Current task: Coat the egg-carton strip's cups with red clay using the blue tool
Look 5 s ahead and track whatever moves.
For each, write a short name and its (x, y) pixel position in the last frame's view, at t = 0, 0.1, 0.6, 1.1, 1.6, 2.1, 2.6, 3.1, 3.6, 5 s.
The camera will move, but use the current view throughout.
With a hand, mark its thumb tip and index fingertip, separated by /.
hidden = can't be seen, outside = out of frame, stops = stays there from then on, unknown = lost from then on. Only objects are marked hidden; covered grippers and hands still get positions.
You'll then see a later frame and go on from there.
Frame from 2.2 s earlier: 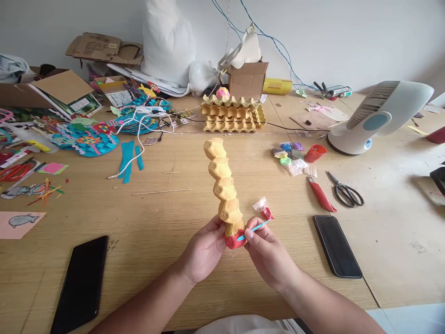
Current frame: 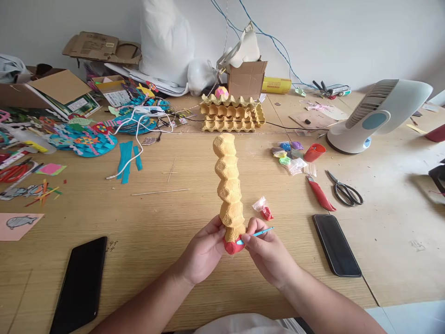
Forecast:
blue sculpting tool: (255, 235) (256, 235) (256, 233) (258, 235) (257, 235) (256, 232) (255, 232) (257, 234) (254, 233) (246, 226)
right hand: (244, 234)/(252, 238) (244, 234)/(253, 239) (247, 231)/(251, 237) (247, 233)/(254, 239) (243, 238)/(249, 237) (245, 235)/(250, 237) (245, 234)/(251, 237) (248, 235)/(254, 238) (247, 233)/(252, 237) (247, 221)/(245, 225)

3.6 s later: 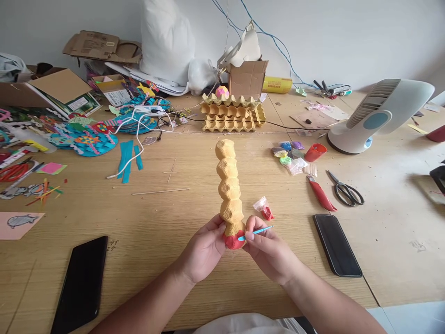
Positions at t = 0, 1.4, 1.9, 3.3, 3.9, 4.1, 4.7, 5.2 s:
yellow egg-carton strip: (230, 193) (235, 199) (237, 200) (232, 198) stops
blue sculpting tool: (255, 233) (247, 226) (249, 219) (258, 225) (256, 227) (256, 228) (259, 232) (255, 226)
left hand: (226, 224)/(235, 217) (229, 226)/(236, 214) (229, 228)/(235, 208) (221, 220)/(223, 202) (226, 219)/(223, 204) stops
right hand: (247, 233)/(253, 236) (247, 220)/(246, 225) (251, 216)/(246, 219) (244, 224)/(247, 226) (241, 226)/(250, 230) (242, 226)/(249, 229) (241, 228)/(244, 232) (244, 224)/(250, 229)

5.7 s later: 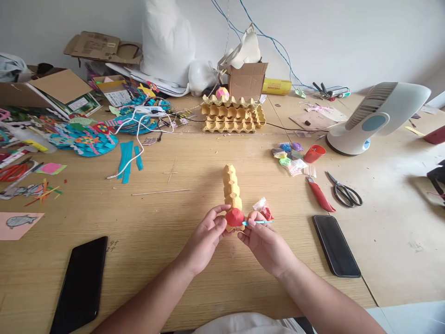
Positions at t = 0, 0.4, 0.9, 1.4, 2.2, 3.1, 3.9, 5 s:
blue sculpting tool: (257, 223) (256, 223) (270, 214) (259, 227) (256, 234) (261, 238) (263, 237) (268, 234)
small plastic bag of red clay: (263, 208) (263, 208) (262, 209) (241, 220) (238, 224) (235, 230) (235, 226) (237, 234)
left hand: (226, 218)/(230, 207) (233, 229)/(232, 214) (230, 234)/(231, 222) (227, 223)/(231, 219) (227, 224)/(227, 215) (231, 228)/(232, 230) (232, 227)/(236, 225) (237, 237)/(242, 225)
right hand: (251, 219)/(253, 224) (245, 222)/(250, 227) (263, 205)/(267, 199) (244, 223)/(245, 219) (242, 226)/(240, 223) (244, 234)/(237, 225) (240, 240)/(239, 218) (244, 227)/(246, 229)

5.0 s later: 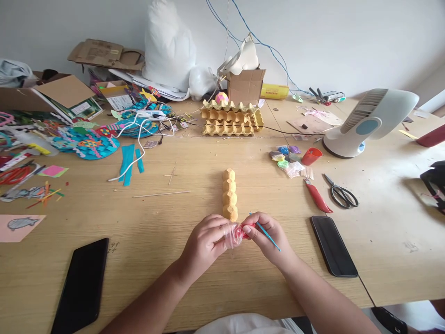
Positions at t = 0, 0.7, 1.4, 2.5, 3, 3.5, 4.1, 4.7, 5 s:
blue sculpting tool: (266, 234) (264, 240) (263, 238) (262, 231) (269, 225) (262, 234) (261, 233) (263, 218) (266, 214)
small plastic bag of red clay: (236, 234) (235, 239) (234, 237) (235, 234) (239, 220) (236, 222) (237, 226) (262, 214) (262, 212)
piece of red clay: hidden hidden hidden hidden (200, 213) (221, 225) (221, 228) (218, 209) (225, 217)
left hand: (236, 238)/(241, 226) (239, 241)/(242, 232) (234, 237)/(236, 238) (235, 236)/(239, 234) (203, 216)/(205, 211) (229, 233)/(228, 218) (228, 233)/(228, 225) (216, 216)/(220, 208) (220, 217)/(227, 218)
right hand: (243, 228)/(245, 230) (242, 235)/(242, 237) (240, 236)/(243, 237) (241, 239)/(247, 232) (247, 223)/(255, 225) (241, 230)/(250, 233) (240, 230)/(248, 229) (256, 211)/(255, 216) (253, 209)/(254, 207)

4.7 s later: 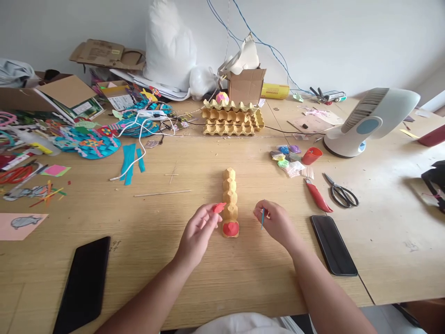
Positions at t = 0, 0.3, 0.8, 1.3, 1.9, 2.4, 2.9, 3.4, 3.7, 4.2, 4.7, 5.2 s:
blue sculpting tool: (263, 217) (267, 213) (250, 248) (260, 239) (259, 242) (261, 234) (259, 241) (267, 238) (259, 235) (264, 237) (259, 245) (260, 235)
piece of red clay: (218, 208) (225, 217) (235, 229) (234, 228) (233, 235) (235, 233) stops
left hand: (216, 215)/(221, 208) (220, 216)/(227, 217) (231, 226)/(239, 231) (233, 235)/(235, 214) (236, 238)/(236, 230) (235, 237)/(241, 225) (234, 238)/(235, 234) (233, 235)/(238, 228) (229, 230)/(235, 225) (232, 234)/(239, 229) (236, 237)/(243, 227) (232, 236)/(238, 231)
right hand: (256, 211)/(255, 216) (253, 208)/(254, 206) (238, 234)/(230, 222) (239, 230)/(233, 232) (236, 236)/(233, 246) (237, 232)/(237, 235) (237, 233)/(239, 249) (247, 225)/(238, 246) (240, 228)/(233, 235) (242, 225)/(232, 243) (238, 235)/(238, 251) (238, 234)/(234, 230)

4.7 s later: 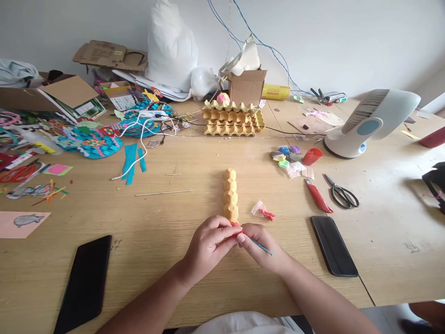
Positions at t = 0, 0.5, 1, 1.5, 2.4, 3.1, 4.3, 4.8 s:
blue sculpting tool: (259, 245) (260, 235) (263, 239) (255, 228) (249, 217) (244, 224) (245, 221) (243, 219)
piece of red clay: (237, 234) (235, 231) (234, 231) (232, 217) (231, 209) (229, 208) (235, 211) (235, 210)
left hand: (236, 237)/(244, 227) (233, 235)/(239, 230) (233, 234)/(238, 230) (228, 218)/(232, 216) (224, 211)/(227, 208) (229, 209)/(231, 207) (222, 218)/(235, 209) (221, 217)/(236, 204)
right hand: (238, 235)/(238, 250) (239, 234)/(234, 229) (238, 231)/(236, 235) (235, 219)/(233, 219) (236, 213)/(235, 209) (235, 212)/(228, 208) (234, 214)/(232, 207) (233, 213)/(231, 204)

